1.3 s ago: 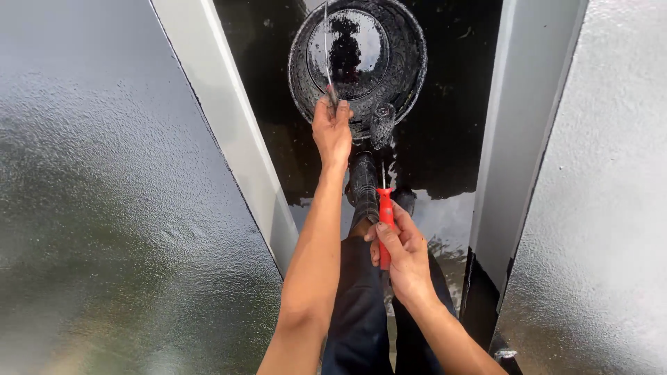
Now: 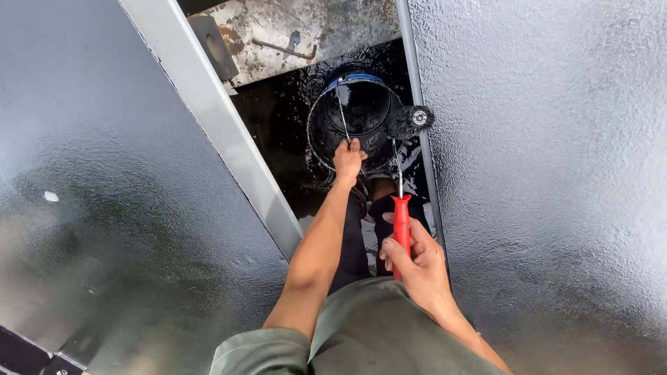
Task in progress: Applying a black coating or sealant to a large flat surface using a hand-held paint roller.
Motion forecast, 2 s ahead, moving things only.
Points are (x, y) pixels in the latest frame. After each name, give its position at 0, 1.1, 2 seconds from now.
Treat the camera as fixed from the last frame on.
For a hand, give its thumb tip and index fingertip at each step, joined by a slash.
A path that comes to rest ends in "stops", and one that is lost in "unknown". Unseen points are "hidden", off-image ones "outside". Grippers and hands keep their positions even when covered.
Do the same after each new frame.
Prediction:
paint roller with red handle: (401, 193) (408, 197) (468, 300)
black-coated bucket with wire handle: (356, 120) (389, 132) hidden
left hand: (357, 139)/(359, 146) (394, 161)/(400, 156) (372, 222)/(380, 227)
right hand: (386, 243)/(385, 220) (383, 243)/(390, 217) (417, 327)/(431, 306)

